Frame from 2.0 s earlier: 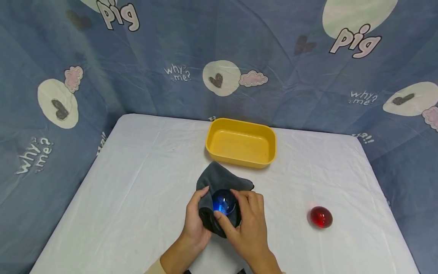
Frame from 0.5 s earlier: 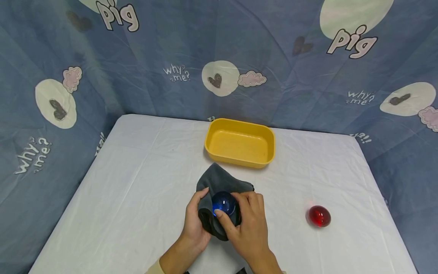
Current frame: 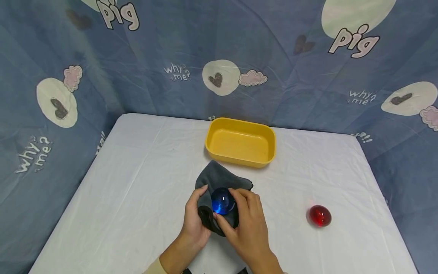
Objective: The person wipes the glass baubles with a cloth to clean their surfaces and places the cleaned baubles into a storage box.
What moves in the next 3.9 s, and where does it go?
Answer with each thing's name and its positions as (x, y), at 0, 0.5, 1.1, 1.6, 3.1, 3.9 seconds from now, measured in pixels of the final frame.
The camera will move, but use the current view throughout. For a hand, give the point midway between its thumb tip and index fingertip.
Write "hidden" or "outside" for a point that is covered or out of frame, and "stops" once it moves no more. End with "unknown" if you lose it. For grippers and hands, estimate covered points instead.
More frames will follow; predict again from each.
blue glass ball: (223, 201) (221, 202) (220, 200) (222, 201) (262, 157) (254, 150)
dark grey cleaning cloth: (220, 194) (219, 195) (218, 193) (219, 195) (208, 200) (208, 203)
left hand: (205, 182) (203, 182) (202, 181) (204, 182) (188, 183) (186, 184)
right hand: (216, 199) (215, 199) (214, 198) (214, 199) (260, 154) (245, 148)

